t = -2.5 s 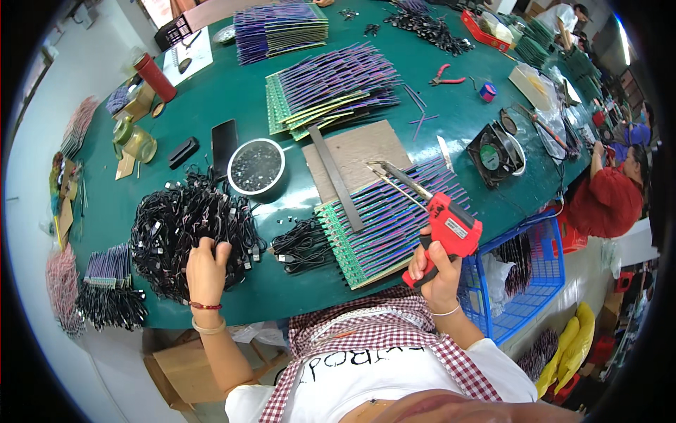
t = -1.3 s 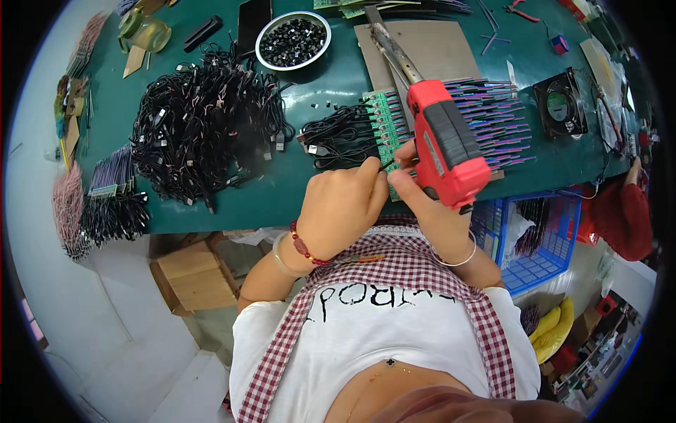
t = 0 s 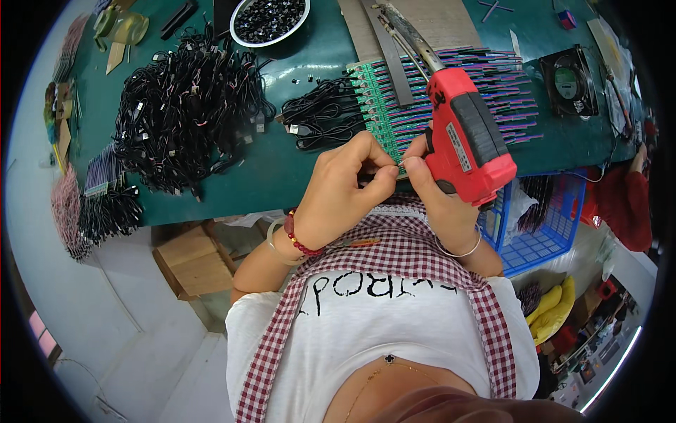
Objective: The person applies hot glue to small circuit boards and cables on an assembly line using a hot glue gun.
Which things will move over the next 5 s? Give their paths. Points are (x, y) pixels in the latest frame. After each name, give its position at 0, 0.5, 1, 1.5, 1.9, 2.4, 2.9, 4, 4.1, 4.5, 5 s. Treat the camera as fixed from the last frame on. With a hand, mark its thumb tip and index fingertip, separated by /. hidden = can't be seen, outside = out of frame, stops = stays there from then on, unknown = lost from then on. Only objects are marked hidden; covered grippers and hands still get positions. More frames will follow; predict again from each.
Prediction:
red soldering gun: (462, 132) (456, 125) (462, 128) (501, 150) (483, 197) (475, 201) (486, 203) (484, 204) (480, 206) (488, 204) (496, 195)
black USB cable: (370, 171) (368, 167) (378, 175) (375, 133) (376, 124) (376, 124) (301, 150) (298, 145) stops
left hand: (390, 171)/(382, 166) (386, 161)/(374, 159) (394, 164)/(381, 165) (371, 138)/(369, 133) (369, 129)/(363, 129) (369, 128)/(364, 127) stops
right hand: (409, 162)/(413, 149) (408, 163)/(415, 147) (408, 160)/(411, 152) (459, 172)/(469, 142) (460, 219)/(465, 195) (451, 221)/(453, 210) (460, 224)/(464, 195) (455, 225)/(461, 204) (455, 224)/(456, 214) (462, 224)/(466, 195) (473, 213)/(472, 185)

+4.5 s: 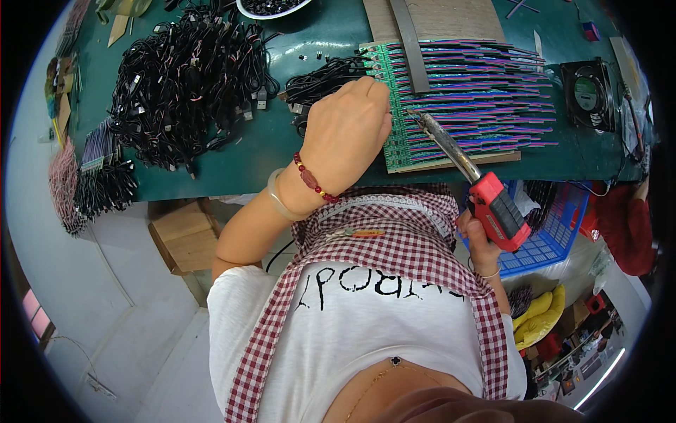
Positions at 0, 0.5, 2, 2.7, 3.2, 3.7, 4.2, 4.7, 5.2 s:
red soldering gun: (493, 205) (504, 198) (539, 174) (502, 112) (485, 115) (490, 132) (481, 121) (473, 119) (441, 137)
black USB cable: (299, 125) (297, 124) (336, 137) hidden hidden hidden hidden hidden hidden
black USB cable: hidden hidden (189, 72) (368, 166) (371, 162) (408, 171) (382, 164) (389, 162) (393, 165)
right hand: (465, 223)/(472, 193) (478, 214)/(480, 184) (519, 186)/(511, 159) (441, 140)/(466, 110) (422, 149)/(424, 137) (428, 158)/(430, 148) (424, 158)/(428, 141) (420, 155)/(426, 146) (404, 169)/(424, 141)

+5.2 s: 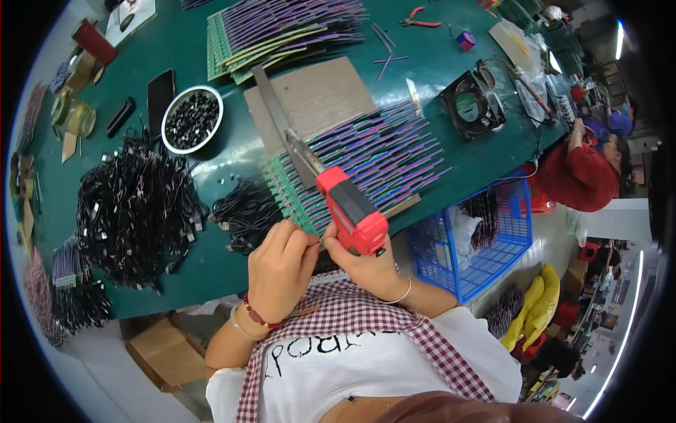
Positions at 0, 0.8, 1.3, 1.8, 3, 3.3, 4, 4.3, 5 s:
red soldering gun: (348, 206) (417, 239) (411, 248) (419, 247) (423, 238) (435, 213) (439, 203) (403, 188) (349, 187)
black USB cable: (319, 242) (303, 208) (236, 238) (236, 238) (236, 239) (265, 232) hidden hidden hidden
black USB cable: hidden hidden hidden hidden hidden hidden (156, 210) (211, 204) (304, 239)
left hand: (316, 246)/(312, 243) (296, 214)/(291, 213) (296, 207)/(291, 206) (295, 206)/(291, 205) (293, 215)/(290, 209) (179, 222)/(169, 215) (155, 214)/(156, 204) (205, 207)/(203, 195) (295, 241)/(289, 247)
right hand: (326, 243)/(334, 215) (399, 266)/(397, 243) (392, 273)/(393, 264) (396, 273)/(397, 264) (402, 266)/(398, 239) (420, 233)/(408, 213) (425, 223)/(412, 204) (378, 223)/(367, 196) (316, 231)/(316, 212)

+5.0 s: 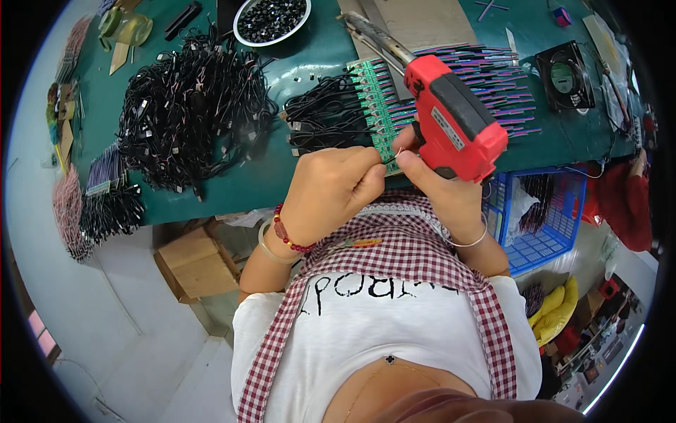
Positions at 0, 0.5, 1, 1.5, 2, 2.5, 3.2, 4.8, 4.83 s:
red soldering gun: (448, 116) (469, 128) (464, 138) (465, 143) (459, 122) (495, 156) (478, 214) stops
black USB cable: (384, 162) (385, 180) (376, 181) (402, 175) (382, 176) (380, 142) (301, 155) (305, 139) (303, 136)
left hand: (373, 163)/(365, 168) (403, 185)/(397, 173) (405, 170)/(399, 183) (407, 174)/(404, 184) (393, 171)/(390, 165) (377, 148)/(371, 142) (376, 141)/(373, 140) (367, 140)/(365, 140) (371, 138)/(368, 138)
right hand: (402, 155)/(405, 135) (418, 167)/(431, 136) (416, 169)/(417, 161) (421, 169)/(421, 159) (415, 164)/(419, 149) (457, 177)/(464, 151) (451, 231)/(455, 226) (448, 231)/(458, 213) (450, 233)/(459, 217)

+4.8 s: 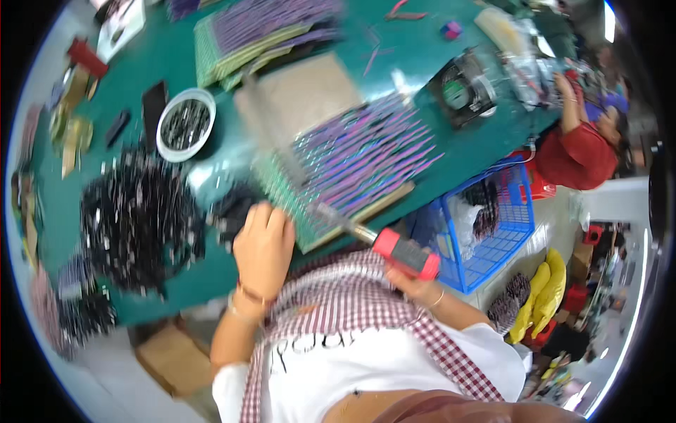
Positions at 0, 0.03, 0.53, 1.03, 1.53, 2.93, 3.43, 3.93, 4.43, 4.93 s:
red soldering gun: (399, 250) (404, 249) (415, 250) (416, 250) (419, 245) (359, 196) (375, 210) (365, 189) (377, 188) (420, 247)
black USB cable: (235, 233) (232, 230) (236, 246) (237, 245) (236, 246) (247, 247) hidden hidden hidden hidden
black USB cable: hidden hidden hidden hidden hidden (292, 253) (296, 260) (303, 256) (310, 234) (245, 256)
left hand: (285, 221)/(282, 222) (288, 219)/(284, 220) (293, 220)/(289, 219) (295, 217)/(291, 216) (295, 219)/(292, 214) (301, 240)/(294, 243) (313, 251)/(304, 249) (314, 248)/(306, 248) (302, 232)/(300, 229) (300, 229)/(297, 230)
right hand: (384, 275)/(388, 257) (387, 276)/(390, 259) (394, 276)/(395, 259) (396, 274)/(397, 263) (400, 270)/(397, 246) (321, 233)/(318, 206) (331, 242)/(330, 230) (328, 240)/(334, 200) (349, 226)/(350, 211) (401, 273)/(401, 253)

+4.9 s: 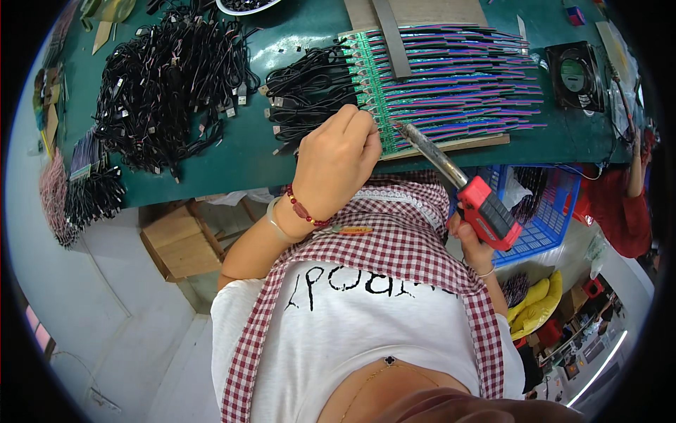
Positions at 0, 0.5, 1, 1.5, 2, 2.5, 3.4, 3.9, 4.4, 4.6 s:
red soldering gun: (483, 207) (476, 212) (479, 215) (485, 218) (477, 217) (515, 211) (544, 183) (461, 105) (450, 117) (457, 121)
black USB cable: hidden hidden hidden hidden hidden hidden (192, 72) (353, 161) (365, 169) (358, 176)
right hand: (453, 226)/(460, 204) (445, 229)/(451, 221) (448, 231)/(452, 226) (454, 233)/(456, 226) (449, 231)/(450, 227) (492, 224)/(488, 192) (529, 193)/(518, 160) (405, 147)/(409, 123) (406, 155)/(409, 136) (407, 157)/(410, 140)

